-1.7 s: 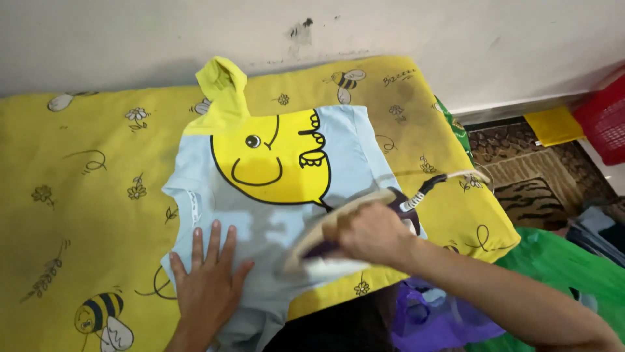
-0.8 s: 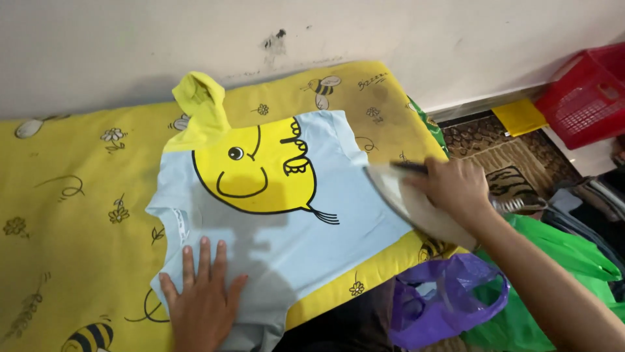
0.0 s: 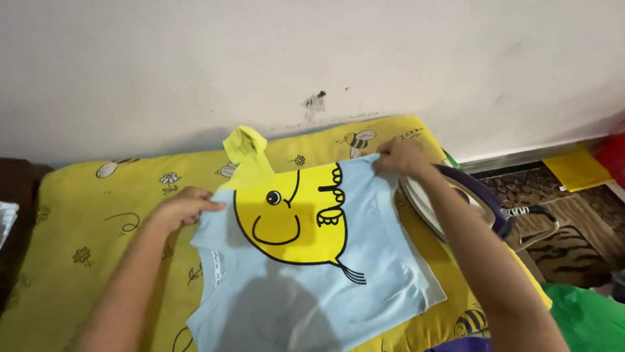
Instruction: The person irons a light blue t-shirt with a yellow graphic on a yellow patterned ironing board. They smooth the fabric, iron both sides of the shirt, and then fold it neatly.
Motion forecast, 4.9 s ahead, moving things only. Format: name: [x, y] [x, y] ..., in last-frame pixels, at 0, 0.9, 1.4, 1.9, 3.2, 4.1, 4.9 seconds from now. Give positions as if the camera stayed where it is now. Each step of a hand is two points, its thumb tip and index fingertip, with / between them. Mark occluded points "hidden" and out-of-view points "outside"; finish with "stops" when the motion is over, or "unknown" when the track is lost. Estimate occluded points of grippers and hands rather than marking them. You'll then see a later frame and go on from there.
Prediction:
light blue t-shirt with yellow elephant: [303, 249] [298, 195] [303, 230] [311, 228] [305, 226] [308, 230] [277, 240]
left hand: [223, 205]/[212, 199] [216, 255]/[213, 245] [218, 279]/[225, 280] [271, 233]/[265, 233] [304, 185]/[291, 166] [275, 292]/[266, 256] [222, 296]/[209, 294]
right hand: [371, 168]/[373, 162] [417, 214]/[403, 205] [430, 266]/[410, 255] [368, 247]/[372, 223] [328, 168]/[345, 151] [368, 255]/[377, 231] [440, 178]/[466, 176]

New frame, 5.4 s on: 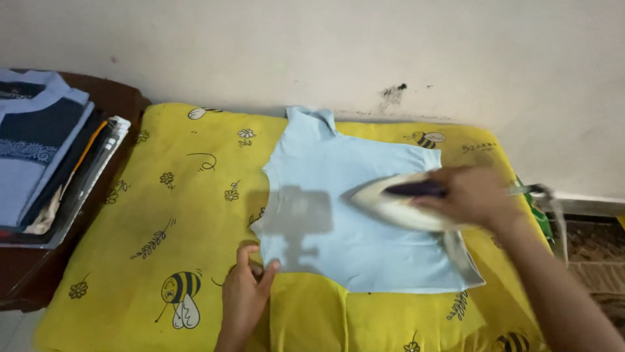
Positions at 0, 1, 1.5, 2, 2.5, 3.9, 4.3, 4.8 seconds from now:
white and purple iron: [415, 202] [296, 248] [318, 176] [374, 230] [327, 153] [406, 155] [422, 164] [408, 165]
left hand: [275, 263]/[258, 255] [267, 293]/[252, 269] [311, 237]/[287, 201] [305, 197]/[287, 180] [283, 180]/[271, 164] [428, 246]/[426, 247] [464, 314]/[479, 291] [473, 308]/[482, 300]
right hand: [415, 204]/[424, 188] [275, 234]/[302, 223] [304, 152]/[327, 148] [360, 217]/[377, 204] [310, 143]/[328, 131] [390, 146]/[415, 137] [403, 157]/[427, 149] [388, 163]/[409, 150]

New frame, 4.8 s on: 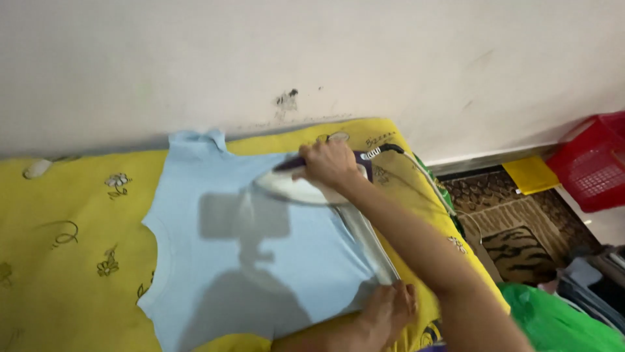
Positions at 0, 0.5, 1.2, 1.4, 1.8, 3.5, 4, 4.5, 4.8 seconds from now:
light blue t-shirt with yellow elephant: [266, 244] [259, 236] [259, 236] [259, 236] [259, 236] [266, 239] [268, 210] [269, 208] [265, 214]
white and purple iron: [312, 180] [362, 275] [320, 289] [327, 290] [299, 266] [404, 189] stops
left hand: [401, 305]/[407, 294] outside/[343, 340] outside outside outside/[281, 339] unknown
right hand: [292, 182]/[311, 163] [348, 274]/[374, 258] [305, 302]/[327, 273] [308, 309]/[334, 279] [291, 265]/[308, 249] [380, 306]/[359, 276] [378, 221]/[377, 223] [359, 205]/[371, 217] [362, 210]/[371, 210]

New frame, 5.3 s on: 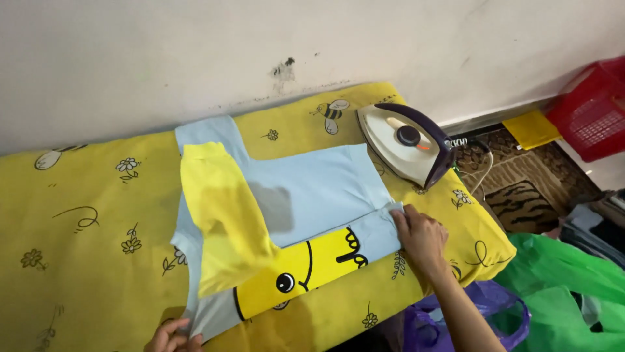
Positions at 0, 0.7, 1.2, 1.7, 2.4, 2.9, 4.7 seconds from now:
light blue t-shirt with yellow elephant: [288, 223] [284, 222] [281, 236] [288, 237] [305, 215] [291, 229] [297, 220]
left hand: [201, 338]/[187, 323] [266, 312]/[248, 278] [233, 290]/[226, 267] [227, 294]/[215, 269] [226, 289]/[210, 263] [225, 291]/[201, 263] [263, 218]/[264, 207]
right hand: [394, 212]/[402, 226] [309, 213]/[316, 175] [198, 154]/[200, 156] [206, 168]/[190, 160] [194, 166]/[186, 162] [242, 152]/[227, 142] [330, 217]/[339, 187]

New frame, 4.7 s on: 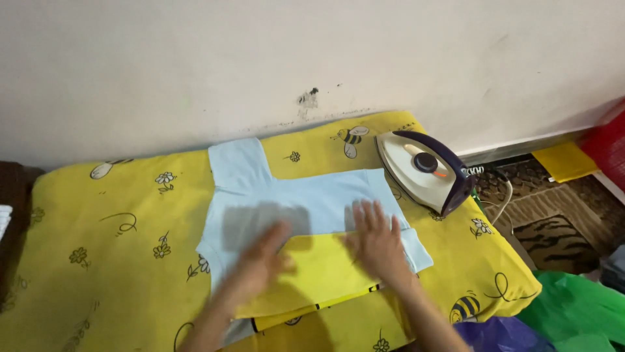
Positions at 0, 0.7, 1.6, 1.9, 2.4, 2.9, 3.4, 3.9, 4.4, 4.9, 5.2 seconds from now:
light blue t-shirt with yellow elephant: [312, 240] [307, 256] [308, 260] [300, 267] [287, 263] [297, 262] [311, 259] [301, 258] [300, 263] [299, 265] [297, 270]
left hand: [280, 235]/[281, 224] [247, 237]/[232, 238] [209, 246]/[214, 237] [205, 246]/[214, 235] [205, 242]/[206, 240] [196, 240]/[198, 247] [288, 273]/[311, 234] [269, 254]/[269, 220] [211, 238]/[215, 224] [206, 237]/[215, 221] [211, 243]/[226, 232]
right hand: [344, 238]/[354, 210] [386, 202]/[376, 189] [260, 173]/[252, 168] [235, 175]/[226, 158] [312, 344]/[316, 318] [327, 328]/[309, 324] [397, 217]/[388, 211] [373, 225]/[375, 204] unknown

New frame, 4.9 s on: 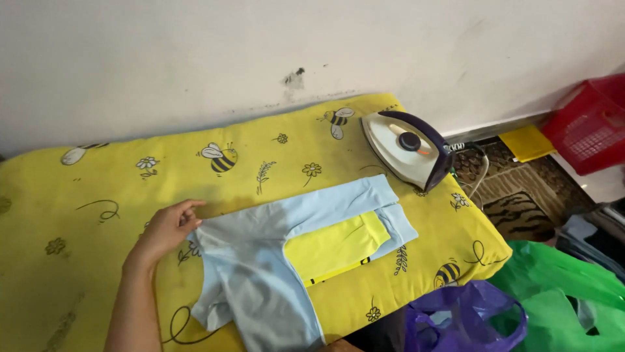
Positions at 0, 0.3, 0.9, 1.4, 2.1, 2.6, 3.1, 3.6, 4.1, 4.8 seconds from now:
light blue t-shirt with yellow elephant: [295, 244] [295, 248] [296, 248] [305, 243] [294, 249] [262, 265] [268, 257] [263, 257] [264, 265] [296, 144]
left hand: [198, 223]/[205, 206] [203, 228]/[218, 216] [237, 228]/[249, 217] [268, 244]/[265, 210] [323, 227]/[316, 202] [231, 255]/[230, 247] [272, 243]/[242, 214] [270, 244]/[248, 218] [268, 227]/[247, 205] [260, 169]/[250, 167]
right hand: outside outside [373, 198]/[370, 190] [357, 210]/[370, 189] [370, 204]/[371, 162] [266, 190]/[267, 186] [277, 198]/[276, 202] [278, 191]/[280, 191] [301, 249]/[312, 232] [341, 177]/[334, 164]

